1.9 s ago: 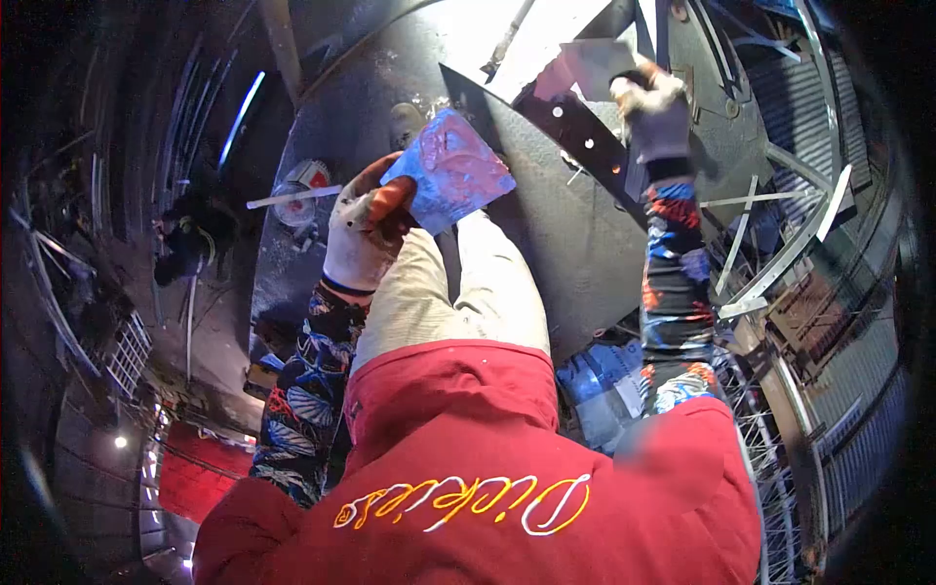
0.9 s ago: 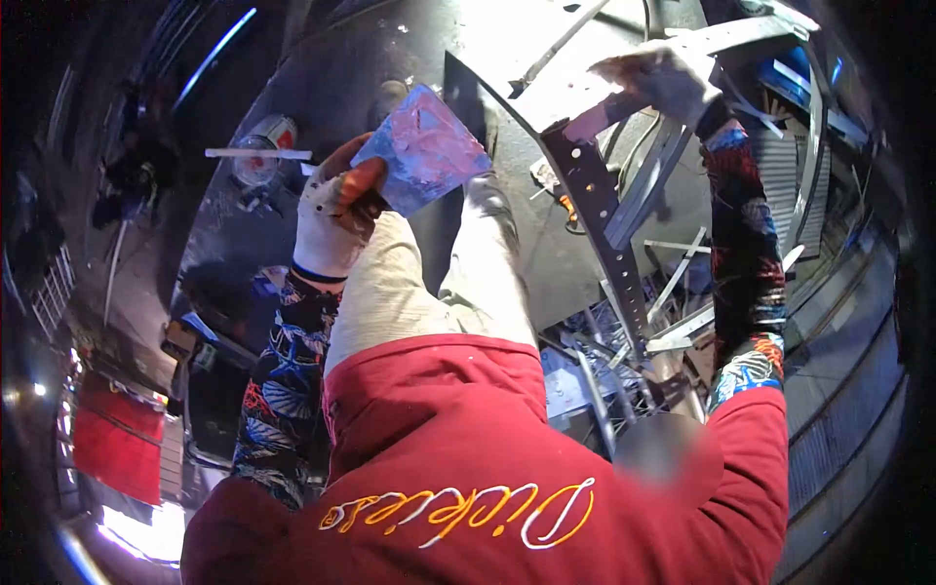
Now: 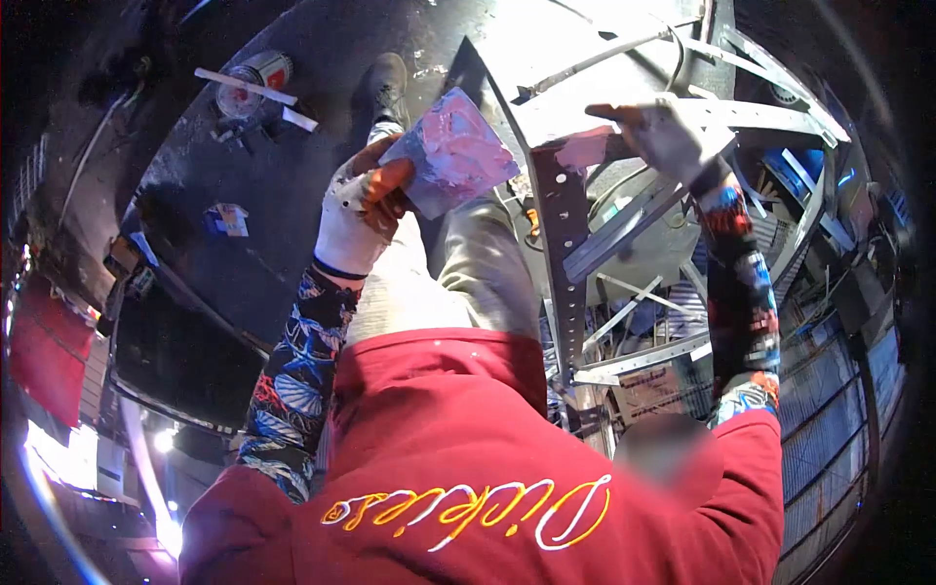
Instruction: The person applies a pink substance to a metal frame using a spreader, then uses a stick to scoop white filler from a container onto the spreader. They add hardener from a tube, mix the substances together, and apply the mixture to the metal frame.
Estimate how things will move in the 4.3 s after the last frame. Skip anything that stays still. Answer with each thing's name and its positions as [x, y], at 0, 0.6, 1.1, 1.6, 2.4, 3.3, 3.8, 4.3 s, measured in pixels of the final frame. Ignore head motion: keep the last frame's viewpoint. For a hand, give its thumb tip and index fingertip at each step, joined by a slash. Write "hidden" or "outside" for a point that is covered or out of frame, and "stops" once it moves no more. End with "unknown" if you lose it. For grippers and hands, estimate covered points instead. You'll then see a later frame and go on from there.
flat metal spreader with pink filler: [449, 152] [450, 145] [457, 147] [456, 146] [498, 155] [452, 184] [477, 185] [511, 201]
flat metal spreader with pink edge: [603, 120] [638, 140] [638, 184] [602, 162] [646, 190] [638, 156] [618, 204] [635, 215]
left hand: [377, 165]/[395, 141] [376, 161]/[398, 136] [382, 159]/[406, 134] [384, 161]/[408, 137] [448, 137]/[458, 114] [385, 174]/[417, 144] [417, 175]/[443, 142] [467, 189]/[486, 157]
right hand: [623, 132]/[599, 106] [649, 147]/[630, 133] [670, 193]/[650, 177] [650, 181]/[634, 168] [635, 222]/[650, 205] [630, 176]/[656, 154] [587, 231]/[586, 230] [625, 238]/[625, 231]

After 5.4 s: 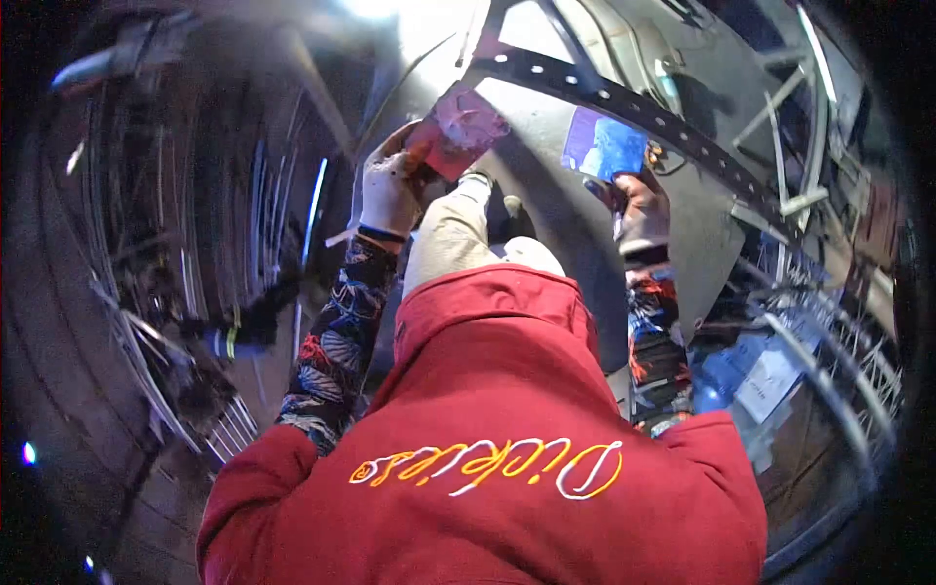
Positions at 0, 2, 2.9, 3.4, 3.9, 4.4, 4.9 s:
flat metal spreader with pink filler: [458, 132] [619, 234] [556, 237] [550, 258] [552, 258] [550, 258] [555, 251]
flat metal spreader with pink edge: [604, 146] [666, 291] [650, 254] [636, 249] [640, 248] [641, 271] [639, 247]
left hand: [421, 144]/[430, 127] [607, 227]/[619, 215] [540, 237]/[546, 225] [535, 257]/[537, 245] [532, 258]/[541, 247] [531, 257]/[538, 247] [536, 251]/[544, 241]
right hand: [616, 179]/[616, 176] [649, 301]/[654, 294] [650, 268]/[652, 265] [631, 260]/[638, 249] [630, 256]/[634, 245] [635, 281]/[635, 277] [625, 255]/[633, 252]

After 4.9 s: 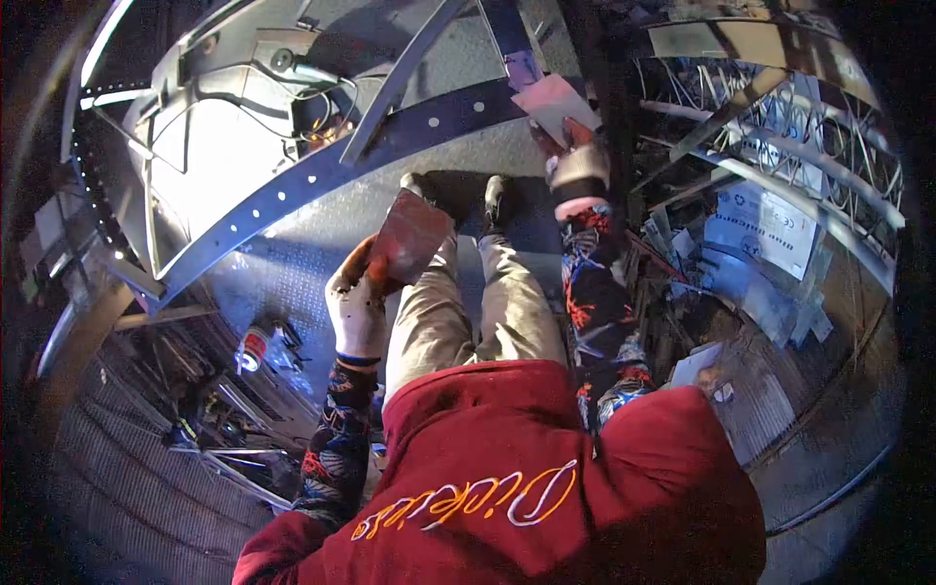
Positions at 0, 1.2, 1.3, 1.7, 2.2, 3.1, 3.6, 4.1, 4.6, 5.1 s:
flat metal spreader with pink filler: [411, 237] [396, 241] [402, 242] [412, 255] [430, 252] [443, 207] [508, 219] [527, 228] [529, 234] [534, 222]
flat metal spreader with pink edge: [557, 110] [532, 73] [528, 76] [540, 71] [543, 105] [582, 69] [526, 66] [532, 54] [523, 54] [598, 89]
left hand: [375, 268]/[379, 241] [363, 265]/[366, 247] [371, 264]/[372, 247] [380, 283]/[379, 260] [401, 275]/[399, 257] [414, 242]/[411, 222] [490, 247]/[480, 237] [515, 255]/[503, 245] [514, 266]/[506, 253] [519, 239]/[502, 235]
right hand: [553, 138]/[561, 125] [552, 98]/[540, 71] [546, 106]/[537, 77] [564, 101]/[539, 74] [567, 121]/[557, 109] [618, 75]/[601, 58] [543, 83]/[516, 82] [564, 73]/[533, 57] [547, 75]/[519, 67] [620, 105]/[610, 95]

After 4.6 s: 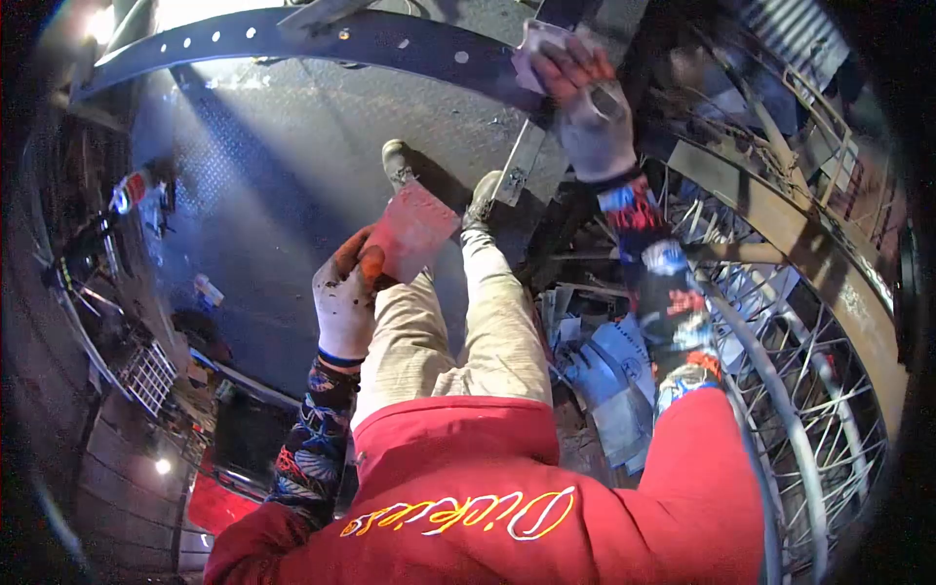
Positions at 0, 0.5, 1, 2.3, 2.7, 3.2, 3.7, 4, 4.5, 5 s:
flat metal spreader with pink filler: [411, 231] [423, 224] [452, 207] [449, 213] [453, 209] [454, 199] [438, 205] [437, 204] [451, 202] [422, 195]
flat metal spreader with pink edge: [553, 58] [598, 146] [562, 76] [614, 122] [581, 100] [581, 77] [573, 122] [562, 108] [562, 114] [571, 82]
left hand: [371, 255]/[377, 234] [390, 234]/[383, 215] [418, 216]/[409, 197] [412, 227]/[403, 204] [424, 220]/[409, 197] [426, 206]/[414, 191] [415, 212]/[395, 191] [415, 210]/[393, 191] [429, 203]/[408, 184] [381, 206]/[378, 186]
right hand: [559, 95]/[536, 67] [606, 176]/[605, 161] [561, 90]/[558, 90] [626, 142]/[615, 134] [596, 124]/[592, 119] [575, 109]/[586, 91] [565, 147]/[567, 131] [546, 131]/[553, 111] [555, 136]/[560, 116] [574, 115]/[581, 85]

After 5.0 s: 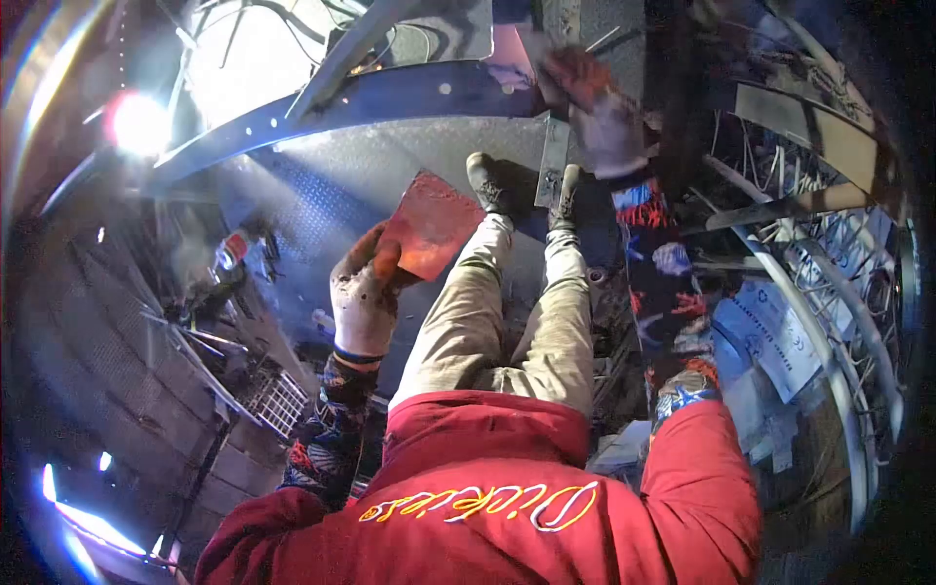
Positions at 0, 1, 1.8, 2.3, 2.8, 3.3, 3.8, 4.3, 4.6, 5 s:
flat metal spreader with pink filler: [431, 225] [451, 217] [456, 221] [456, 219] [430, 240] [359, 309] [348, 319] [344, 301] [394, 306] [467, 290]
flat metal spreader with pink edge: [548, 66] [607, 107] [545, 90] [542, 82] [629, 229] [528, 246] [418, 259] [495, 235] [526, 269] [653, 212]
left hand: [390, 247]/[397, 226] [406, 239]/[409, 214] [422, 237]/[422, 220] [426, 239]/[422, 221] [394, 276]/[402, 233] [351, 355]/[345, 313] [359, 356]/[344, 326] [322, 337]/[316, 302] [357, 351]/[355, 296] [401, 328]/[407, 278]
right hand: [568, 98]/[559, 65] [646, 126]/[639, 103] [536, 121]/[533, 92] [541, 111]/[539, 91] [674, 260]/[644, 225] [556, 281]/[534, 243] [431, 275]/[433, 260] [555, 253]/[527, 227] [566, 341]/[543, 252] [670, 256]/[644, 228]

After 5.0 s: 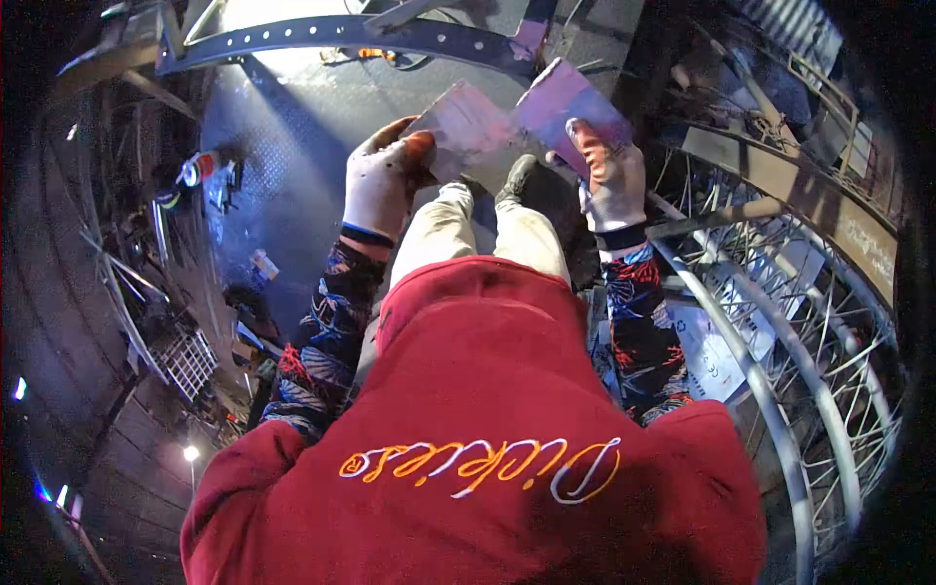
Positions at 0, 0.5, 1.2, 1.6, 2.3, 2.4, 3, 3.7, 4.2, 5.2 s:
flat metal spreader with pink filler: [459, 129] [492, 147] [493, 162] [502, 159] [537, 130] [536, 128] [535, 139] [554, 162] [554, 153] [459, 186]
flat metal spreader with pink edge: [570, 117] [563, 144] [566, 164] [585, 166] [589, 189] [592, 188] [574, 185] [572, 188] [572, 180] [563, 68]
left hand: [417, 134]/[423, 121] [462, 145]/[469, 132] [456, 150]/[467, 135] [455, 148]/[466, 135] [498, 144]/[503, 118] [492, 143]/[499, 116] [500, 158]/[505, 129] [511, 180]/[527, 154] [510, 179]/[537, 163] [437, 198]/[441, 183]
right hand: [578, 142]/[565, 128] [563, 173]/[553, 136] [632, 163]/[586, 136] [631, 173]/[604, 140] [605, 201]/[586, 185] [608, 210]/[590, 189] [593, 202]/[570, 188] [572, 192]/[551, 171] [579, 207]/[580, 179] [562, 89]/[568, 72]

